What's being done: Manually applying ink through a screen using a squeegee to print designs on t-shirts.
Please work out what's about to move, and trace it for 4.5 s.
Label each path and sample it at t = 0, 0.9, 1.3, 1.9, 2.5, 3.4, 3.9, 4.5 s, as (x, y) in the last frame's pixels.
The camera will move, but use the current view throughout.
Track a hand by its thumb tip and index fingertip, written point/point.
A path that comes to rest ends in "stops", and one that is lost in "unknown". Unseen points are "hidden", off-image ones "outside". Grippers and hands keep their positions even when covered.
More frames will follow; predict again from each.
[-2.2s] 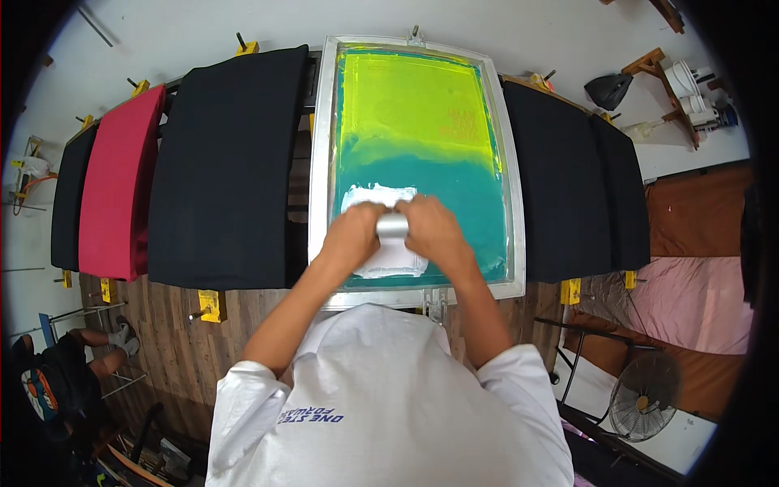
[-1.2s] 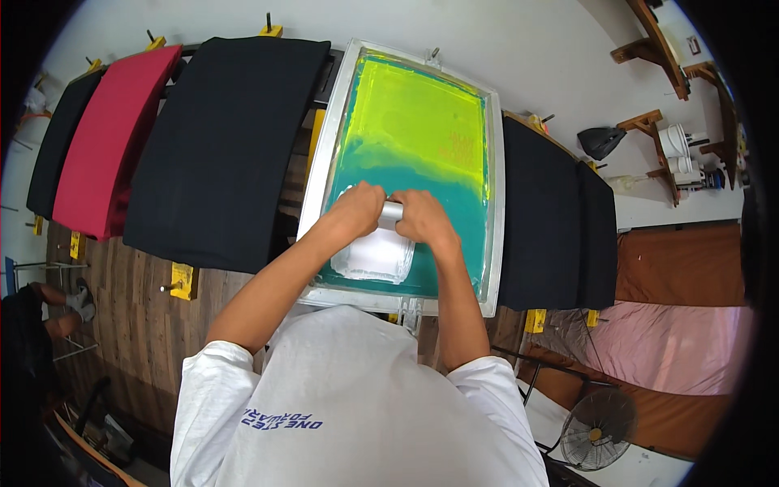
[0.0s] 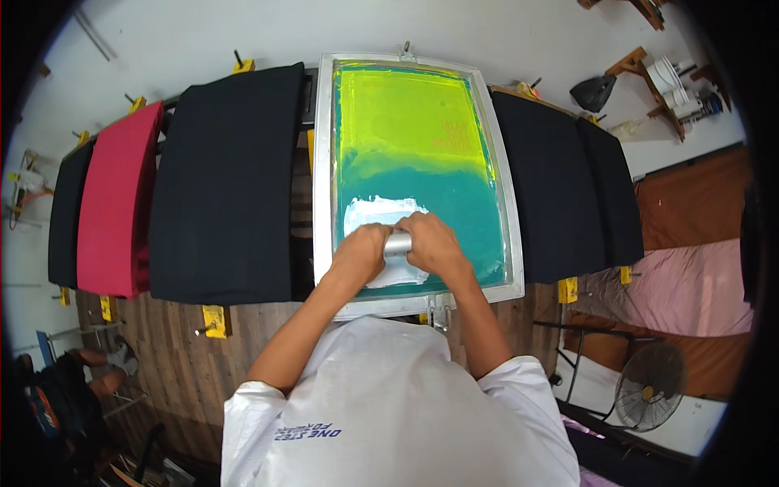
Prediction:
metal-handled squeegee: (398, 242) (381, 230) (391, 290) (391, 247) (399, 294) (388, 242) (389, 250) (388, 256)
left hand: (373, 252)/(389, 234) (362, 239)/(380, 218) (368, 306)/(387, 275) (367, 264)/(384, 237) (378, 316)/(392, 283) (368, 261)/(383, 228) (365, 271)/(381, 238) (367, 279)/(384, 246)
right hand: (418, 254)/(403, 237) (402, 237)/(391, 223) (411, 300)/(398, 279) (412, 257)/(396, 236) (420, 308)/(402, 283) (408, 257)/(391, 233) (405, 259)/(391, 241) (406, 267)/(393, 249)

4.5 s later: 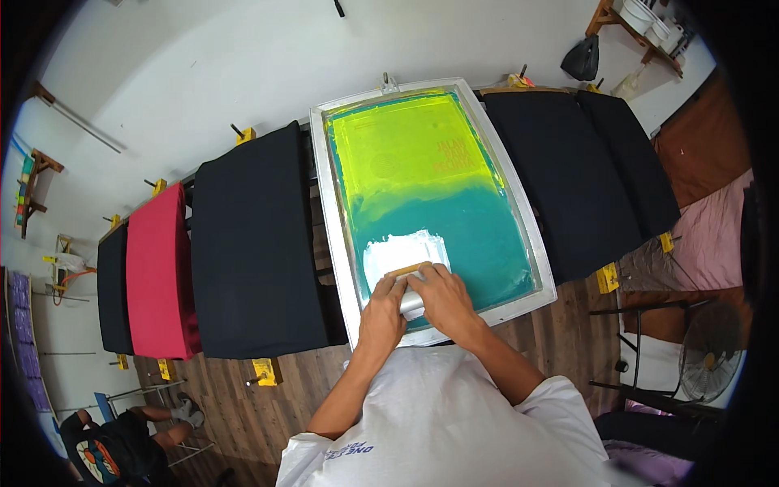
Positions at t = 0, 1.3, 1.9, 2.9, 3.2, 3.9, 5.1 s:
metal-handled squeegee: (410, 290) (415, 309) (421, 319) (425, 327) (414, 296) (427, 324) (432, 324)
left hand: (394, 315)/(404, 281) (399, 334)/(407, 298) (403, 344)/(415, 309) (405, 350)/(417, 317) (393, 313)/(407, 282) (405, 342)/(418, 308) (413, 335)/(420, 312)
right hand: (429, 297)/(413, 282) (434, 316)/(419, 301) (440, 322)/(427, 310) (447, 333)/(429, 318) (438, 292)/(418, 283) (450, 327)/(430, 310) (452, 321)/(434, 305)

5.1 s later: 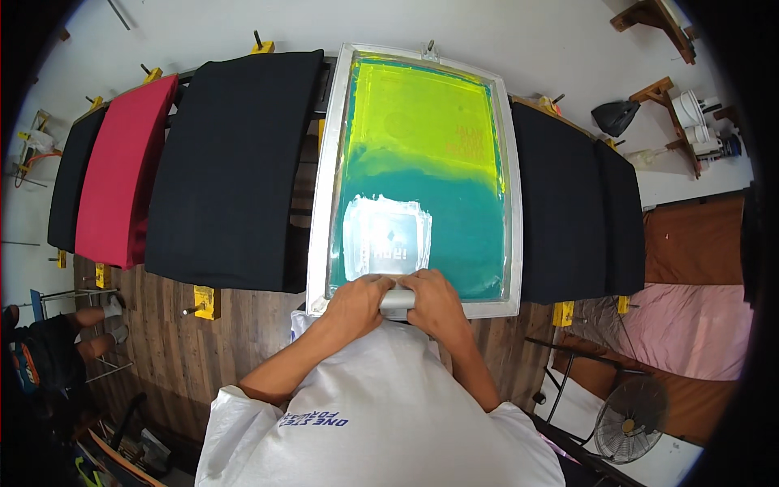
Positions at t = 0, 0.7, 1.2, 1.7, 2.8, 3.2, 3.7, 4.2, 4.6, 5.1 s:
metal-handled squeegee: (397, 298) (399, 296) (404, 269) (409, 236) (410, 244) (407, 284) (386, 256) (373, 230) (369, 223) (379, 282)
left hand: (375, 304)/(388, 283) (377, 309)/(390, 283) (387, 276)/(395, 260) (382, 241)/(393, 231) (384, 249)/(393, 241) (379, 288)/(395, 275) (364, 268)/(390, 242) (350, 236)/(375, 216) (347, 230)/(366, 213) (357, 302)/(369, 270)
right hand: (417, 302)/(404, 279) (418, 308)/(402, 281) (422, 285)/(408, 258) (425, 244)/(408, 224) (422, 251)/(407, 230) (423, 293)/(406, 270) (399, 273)/(399, 251) (394, 241)/(387, 222) (392, 232)/(379, 217) (402, 287)/(381, 271)

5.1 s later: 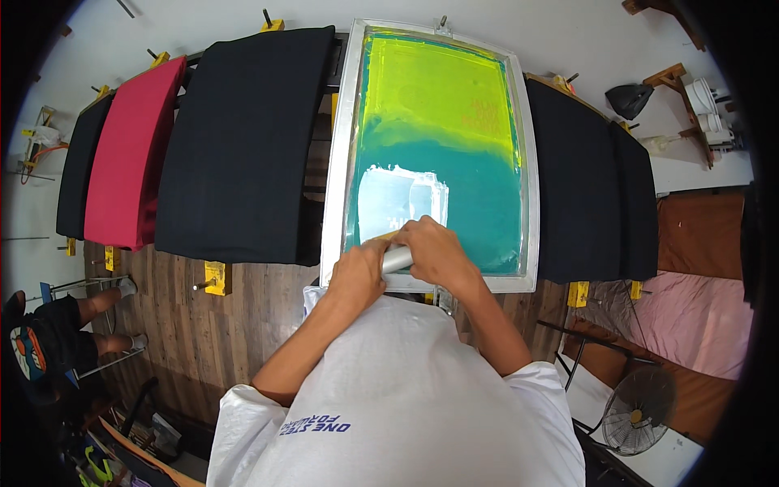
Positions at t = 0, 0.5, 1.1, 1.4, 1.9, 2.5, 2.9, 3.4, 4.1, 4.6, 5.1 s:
metal-handled squeegee: (396, 254) (407, 218) (389, 233) (391, 213) (404, 229) (410, 185) (438, 190) (415, 204) (423, 201) (411, 177) (434, 203)
left hand: (373, 275)/(385, 241) (383, 223)/(412, 205) (364, 256)/(389, 225) (370, 232)/(388, 206) (387, 244)/(404, 219) (433, 213)/(443, 196) (469, 224)/(467, 211) (431, 246)/(440, 226) (402, 219)/(423, 197) (392, 188)/(400, 173) (408, 216)/(421, 201)
right hand: (419, 259)/(397, 243) (432, 232)/(417, 214) (404, 250)/(399, 229) (412, 237)/(398, 209) (424, 259)/(411, 224) (423, 217)/(431, 194) (435, 225)/(444, 204) (430, 238)/(433, 209) (444, 218)/(429, 197) (433, 184)/(421, 173) (451, 211)/(440, 197)

